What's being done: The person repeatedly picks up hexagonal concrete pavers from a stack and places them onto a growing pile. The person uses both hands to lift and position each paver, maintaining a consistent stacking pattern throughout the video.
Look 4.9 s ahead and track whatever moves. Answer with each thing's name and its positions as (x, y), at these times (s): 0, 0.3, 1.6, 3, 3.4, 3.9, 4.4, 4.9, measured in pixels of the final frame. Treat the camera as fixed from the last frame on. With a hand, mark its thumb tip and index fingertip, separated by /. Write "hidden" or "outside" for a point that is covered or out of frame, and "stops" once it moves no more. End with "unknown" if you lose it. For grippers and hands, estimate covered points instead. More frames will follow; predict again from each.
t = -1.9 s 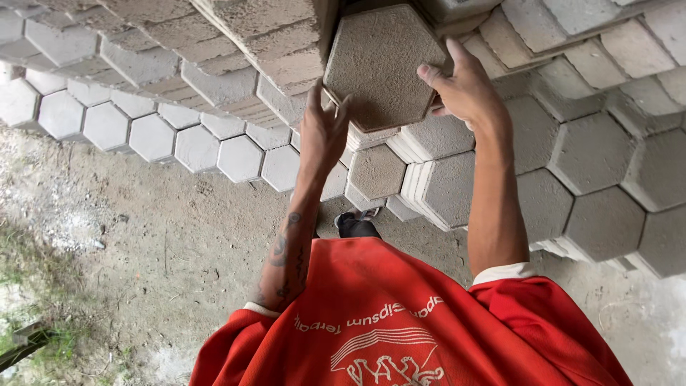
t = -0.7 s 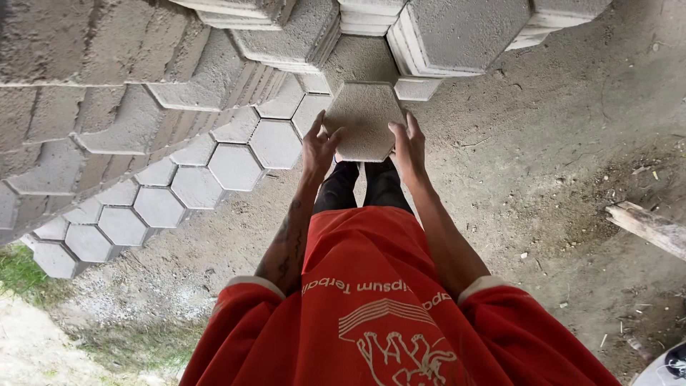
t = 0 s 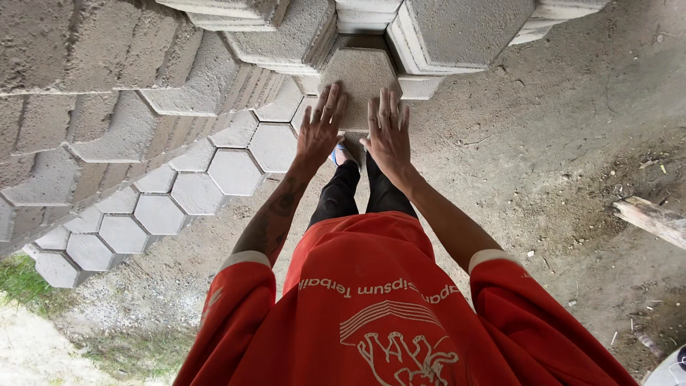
hexagonal concrete paver: (360, 89) (359, 83) (360, 41) (360, 41) (360, 41) (360, 41) hidden hidden
hexagonal concrete paver: hidden hidden outside (360, 119) (368, 103) (369, 101) (362, 70) (349, 78)
left hand: (341, 137)/(345, 96) (341, 122)/(344, 89) (167, 31)/(159, 28) (322, 132)/(308, 105) (339, 102)/(325, 88) (353, 151)/(356, 106) (347, 126)/(352, 79) (339, 123)/(326, 85)
right hand: (363, 138)/(368, 100) (374, 126)/(372, 90) outside/(278, 10) (406, 121)/(420, 101) (403, 97)/(415, 90) (372, 149)/(381, 110) (380, 119)/(379, 83) (369, 107)/(374, 77)

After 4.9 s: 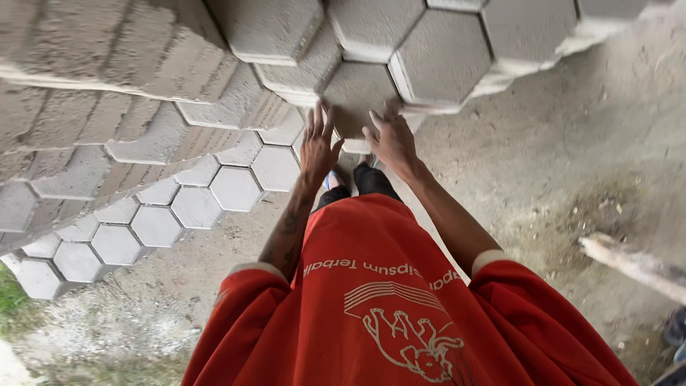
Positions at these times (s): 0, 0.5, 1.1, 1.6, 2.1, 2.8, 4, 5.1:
hexagonal concrete paver: hidden outside (285, 57) (315, 91) (369, 119) (367, 103) (358, 94) (358, 94)
left hand: (340, 141)/(332, 109) (263, 103)/(258, 92) (257, 82)/(230, 75) (280, 113)/(262, 93) (344, 122)/(327, 104) (352, 148)/(355, 121) (256, 173)/(245, 158) outside
right hand: (366, 128)/(370, 105) (294, 1)/(296, 10) (317, 38)/(334, 24) (345, 88)/(355, 74) (394, 119)/(410, 109) (378, 148)/(380, 117) (343, 150)/(356, 116) outside

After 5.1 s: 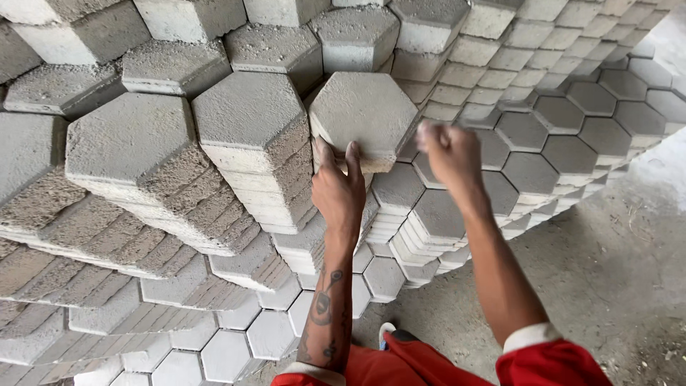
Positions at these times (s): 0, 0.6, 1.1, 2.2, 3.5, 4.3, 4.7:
hexagonal concrete paver: (362, 114) (362, 118) (390, 208) (380, 275) (377, 258) stops
hexagonal concrete paver: hidden hidden hidden hidden hidden (352, 117) (367, 139)
left hand: (355, 143)/(322, 139) (364, 156)/(347, 162) (374, 230)/(360, 211) (370, 262)/(364, 255) (374, 293)/(369, 296) (361, 179)/(344, 163) (352, 163)/(329, 160)
right hand: (420, 129)/(422, 134) (405, 94)/(404, 78) (448, 202)/(456, 189) (398, 265)/(404, 262) (400, 276)/(400, 280) (391, 115)/(390, 131) (422, 159)/(421, 155)

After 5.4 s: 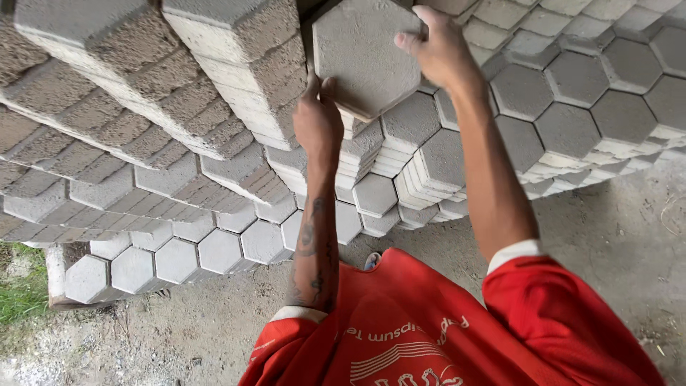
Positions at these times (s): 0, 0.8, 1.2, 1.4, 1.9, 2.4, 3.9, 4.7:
hexagonal concrete paver: (367, 56) (384, 208) (380, 203) (380, 197) (379, 196) (381, 184) (375, 177) (375, 177)
hexagonal concrete paver: hidden hidden hidden hidden hidden hidden (347, 39) (352, 71)
left hand: (325, 81)/(314, 72) (360, 206)/(357, 199) (362, 199)/(359, 194) (362, 195)/(360, 188) (365, 205)/(373, 191) (369, 199)/(376, 181) (341, 132)/(336, 119) (331, 96)/(315, 92)
right hand: (397, 40)/(413, 12) (401, 215)/(410, 212) (395, 208)/(401, 205) (394, 200)/(402, 196) (383, 220)/(386, 200) (382, 211)/(389, 186) (392, 76)/(397, 71) (406, 58)/(418, 51)

